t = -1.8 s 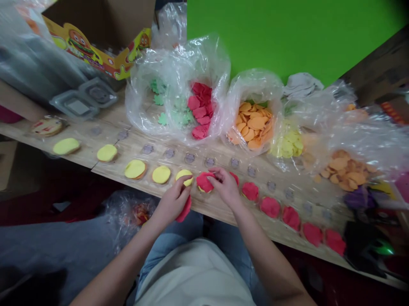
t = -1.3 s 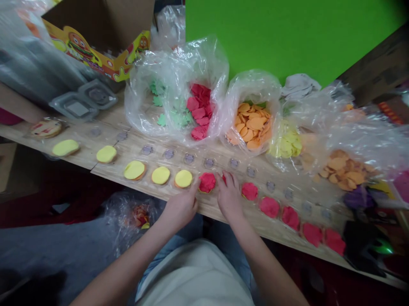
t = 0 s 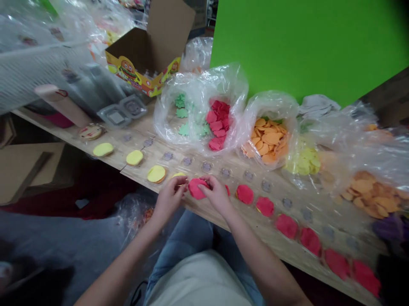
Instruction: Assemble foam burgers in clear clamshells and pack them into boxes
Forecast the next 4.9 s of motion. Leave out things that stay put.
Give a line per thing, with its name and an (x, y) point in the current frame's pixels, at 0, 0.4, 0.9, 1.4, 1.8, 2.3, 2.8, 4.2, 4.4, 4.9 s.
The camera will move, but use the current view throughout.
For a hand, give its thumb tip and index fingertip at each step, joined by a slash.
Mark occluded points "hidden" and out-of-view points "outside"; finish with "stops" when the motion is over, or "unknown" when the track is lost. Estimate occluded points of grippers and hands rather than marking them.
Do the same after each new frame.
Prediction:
bunch of red foam slices: hidden hidden hidden hidden (213, 134) (199, 148) (146, 185) hidden (149, 188) (135, 185)
left hand: (188, 185)/(188, 180) (193, 199)/(198, 188) (196, 202)/(200, 185) (197, 184)/(201, 172) (222, 146)/(218, 139) (200, 143)/(207, 147) (163, 186)/(168, 172) (168, 193)/(172, 174) (167, 189)/(169, 176) (148, 194)/(155, 177)
right hand: (201, 185)/(200, 180) (203, 183)/(202, 175) (199, 199)/(205, 183) (205, 195)/(207, 180) (232, 199)/(228, 190) (222, 162)/(220, 156) (172, 171)/(170, 174) (180, 185)/(180, 179) (176, 193)/(179, 181) (163, 183)/(163, 179)

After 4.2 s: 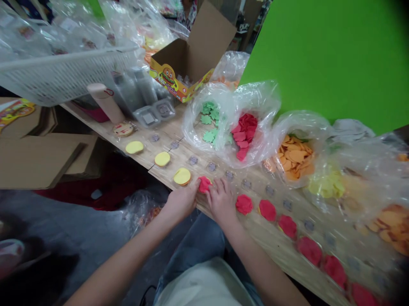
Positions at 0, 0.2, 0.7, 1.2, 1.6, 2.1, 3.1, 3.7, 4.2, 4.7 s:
bunch of red foam slices: hidden (191, 195) (189, 190) (157, 182) (166, 196) (167, 191) (169, 182) (160, 157) stops
red foam tomato slice: hidden hidden hidden (188, 188) (181, 174) (179, 180) stops
left hand: (197, 198)/(200, 179) (198, 195)/(198, 182) (187, 199)/(190, 181) (154, 179)/(155, 175) (173, 196)/(173, 178) (172, 197)/(178, 185) (166, 186)/(170, 172) (153, 155)/(151, 148) (167, 169)/(167, 155) (183, 165)/(187, 161)
right hand: (208, 192)/(208, 185) (204, 200)/(207, 187) (197, 189)/(196, 184) (196, 182)/(197, 179) (183, 171)/(181, 168) (181, 191)/(180, 178) (185, 176)/(183, 169) (165, 154)/(164, 153) (239, 153)/(238, 154) (234, 143)/(239, 145)

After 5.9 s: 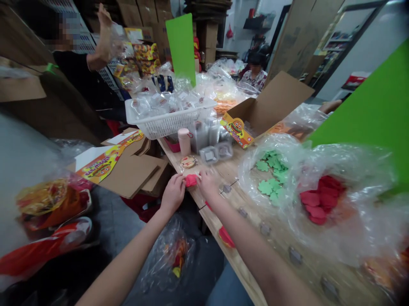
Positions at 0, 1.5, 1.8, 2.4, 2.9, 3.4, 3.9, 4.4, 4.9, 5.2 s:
bunch of green foam lettuce: hidden (279, 187) (285, 189) (291, 186) (238, 228) (184, 195) (187, 194) (190, 198) (190, 196) (176, 201)
green foam lettuce leaf: hidden hidden hidden hidden (250, 206) (195, 181) (197, 180) (199, 175) stops
left hand: (185, 182)/(186, 177) (280, 196)/(270, 179) (290, 208)/(278, 185) (296, 185)/(291, 184) (248, 230)/(249, 214) (190, 194)/(193, 187) (181, 199)/(193, 181) (182, 201)/(197, 184) (184, 201)/(196, 183) (178, 193)/(184, 192)
right hand: (198, 179)/(199, 176) (287, 195)/(289, 190) (289, 204)/(286, 190) unknown

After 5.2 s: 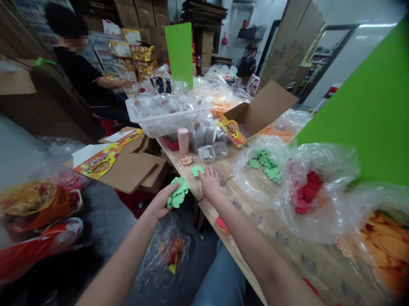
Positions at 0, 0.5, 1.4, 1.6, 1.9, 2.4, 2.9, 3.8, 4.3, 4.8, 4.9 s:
bunch of green foam lettuce: (178, 193) (195, 225) (202, 203) (200, 202) (201, 202) (201, 202) (205, 238) (214, 246) (218, 242) (225, 250) (226, 252)
green foam lettuce leaf: hidden (205, 213) (214, 191) stops
left hand: (181, 185)/(185, 185) (199, 215)/(201, 214) (198, 207)/(212, 190) (198, 208)/(208, 189) (198, 209)/(206, 190) (197, 210)/(210, 188) (206, 226)/(209, 218) (221, 248)/(222, 217) (219, 251)/(228, 221) (213, 255)/(226, 239) (217, 258)/(226, 238)
right hand: (204, 180)/(199, 175) (213, 201)/(212, 201) (225, 201)/(220, 190) (226, 203)/(220, 193) (223, 199)/(216, 186) (219, 208)/(214, 197) (215, 229)/(216, 218) (235, 239)/(231, 227) (245, 244)/(240, 226) (241, 237)/(238, 218) (243, 237)/(239, 218)

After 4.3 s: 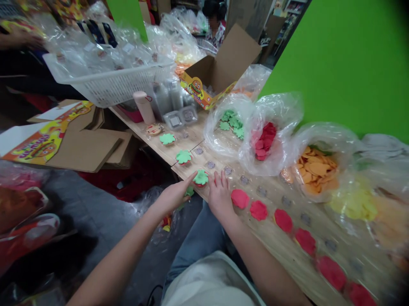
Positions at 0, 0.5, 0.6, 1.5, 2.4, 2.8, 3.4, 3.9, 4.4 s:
bunch of green foam lettuce: (189, 191) (194, 196) (195, 196) (206, 206) (230, 201) (218, 198) (224, 196) (229, 194) (268, 213)
green foam lettuce leaf: hidden hidden hidden hidden hidden (259, 187) (248, 194) stops
left hand: (191, 198)/(196, 174) (186, 202)/(196, 189) (188, 202)/(195, 187) (211, 199)/(211, 183) (236, 201)/(232, 193) (228, 200)/(227, 196) (225, 208)/(237, 194) (242, 194)/(240, 190) (265, 208)/(264, 201)
right hand: (212, 188)/(208, 177) (210, 184)/(207, 171) (211, 183)/(207, 171) (222, 181)/(221, 178) (241, 202)/(237, 202) (257, 197)/(254, 195) (244, 209)/(252, 197) (248, 211)/(253, 197) (278, 211)/(273, 210)

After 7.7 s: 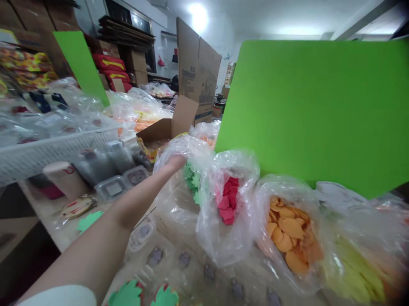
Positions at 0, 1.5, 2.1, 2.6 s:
bunch of green foam lettuce: hidden (173, 202) outside outside
left hand: (190, 159)/(188, 155) (184, 209)/(180, 199) outside outside
right hand: (269, 249)/(262, 242) outside outside outside

